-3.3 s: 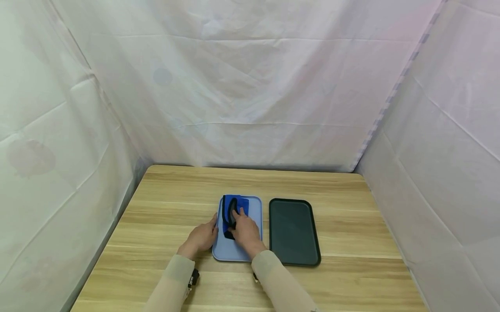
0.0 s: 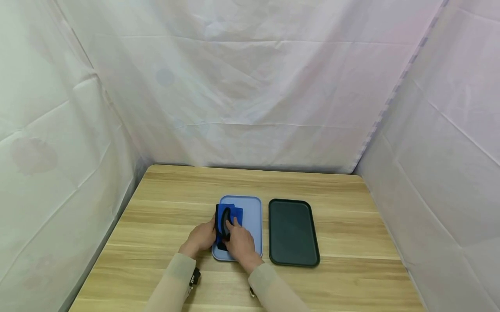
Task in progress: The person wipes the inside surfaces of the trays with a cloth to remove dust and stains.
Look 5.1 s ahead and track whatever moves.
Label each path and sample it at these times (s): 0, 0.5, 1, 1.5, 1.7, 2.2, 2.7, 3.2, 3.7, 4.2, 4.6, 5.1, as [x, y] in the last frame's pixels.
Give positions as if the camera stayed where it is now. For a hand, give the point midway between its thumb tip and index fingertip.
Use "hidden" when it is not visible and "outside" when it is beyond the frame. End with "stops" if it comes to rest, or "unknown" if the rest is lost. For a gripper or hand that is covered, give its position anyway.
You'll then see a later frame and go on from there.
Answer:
blue cloth with black trim: [227, 224] [227, 226] [227, 229] [227, 230] [228, 231] [229, 232] [231, 232] [234, 232] [237, 231] [241, 231] [246, 230] [247, 228]
right hand: [223, 232] [222, 235] [222, 237] [223, 238] [224, 239] [228, 240] [230, 240] [234, 239] [236, 239] [240, 238] [243, 236] [245, 235]

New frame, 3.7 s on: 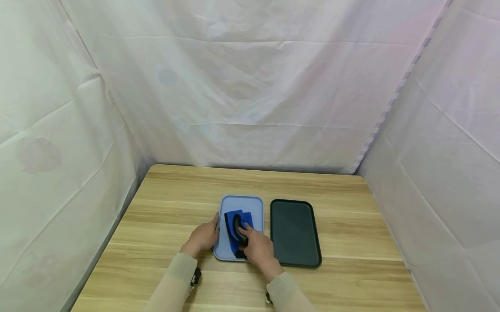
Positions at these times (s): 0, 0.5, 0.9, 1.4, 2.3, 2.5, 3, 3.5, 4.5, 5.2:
blue cloth with black trim: [238, 231] [243, 231] [247, 230] [249, 228] [249, 223] [249, 223] [249, 219] [249, 217] stops
right hand: [238, 239] [242, 238] [245, 237] [246, 235] [247, 229] [247, 228] [246, 225] [246, 222] [247, 220] [250, 219]

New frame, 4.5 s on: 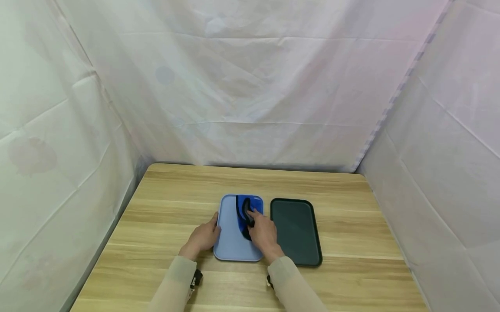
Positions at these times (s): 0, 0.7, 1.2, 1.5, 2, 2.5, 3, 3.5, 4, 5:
blue cloth with black trim: [249, 215] [250, 214] [263, 215] [268, 215] [279, 215] [291, 216] [298, 217] stops
left hand: [217, 220] [216, 221] [240, 230] [251, 235] [263, 240] [270, 243] [273, 244] [273, 246] stops
right hand: [247, 219] [250, 218] [263, 219] [268, 219] [279, 218] [291, 219] [297, 220] [295, 223] [294, 218] [292, 217]

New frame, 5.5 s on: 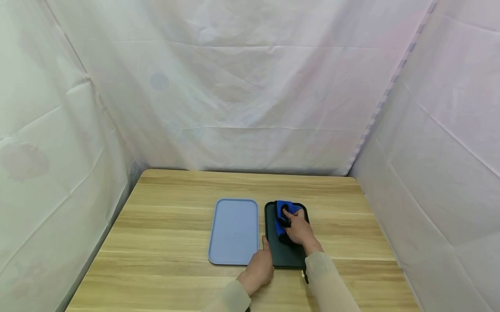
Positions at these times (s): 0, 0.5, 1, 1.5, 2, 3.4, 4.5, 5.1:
blue cloth with black trim: [288, 221] [285, 220] [281, 219] [279, 220] [280, 220] [280, 228] [280, 235] [280, 235]
right hand: [284, 219] [280, 218] [277, 219] [275, 218] [276, 220] [276, 232] [276, 239] [278, 239]

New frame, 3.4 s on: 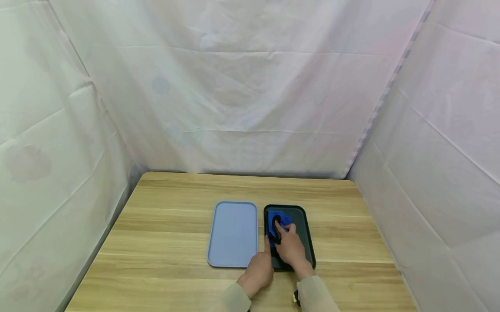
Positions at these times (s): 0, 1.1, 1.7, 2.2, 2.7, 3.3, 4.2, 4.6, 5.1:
blue cloth with black trim: [279, 231] [280, 237] [279, 237] [281, 238] [288, 239] [294, 240] [296, 239] [295, 235] [294, 230]
right hand: [275, 234] [276, 241] [277, 241] [281, 242] [289, 243] [297, 244] [301, 242] [301, 238] [299, 233]

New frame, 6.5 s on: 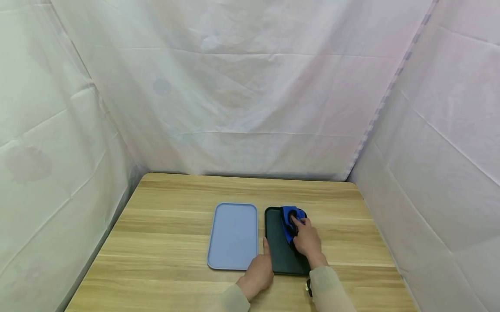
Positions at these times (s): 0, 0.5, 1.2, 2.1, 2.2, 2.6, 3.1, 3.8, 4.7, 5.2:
blue cloth with black trim: [295, 226] [290, 225] [284, 226] [280, 225] [280, 226] [281, 227] [281, 232] [281, 236] [281, 240] [283, 242]
right hand: [296, 228] [290, 228] [283, 228] [275, 227] [275, 228] [276, 230] [277, 235] [277, 241] [283, 246] [289, 248]

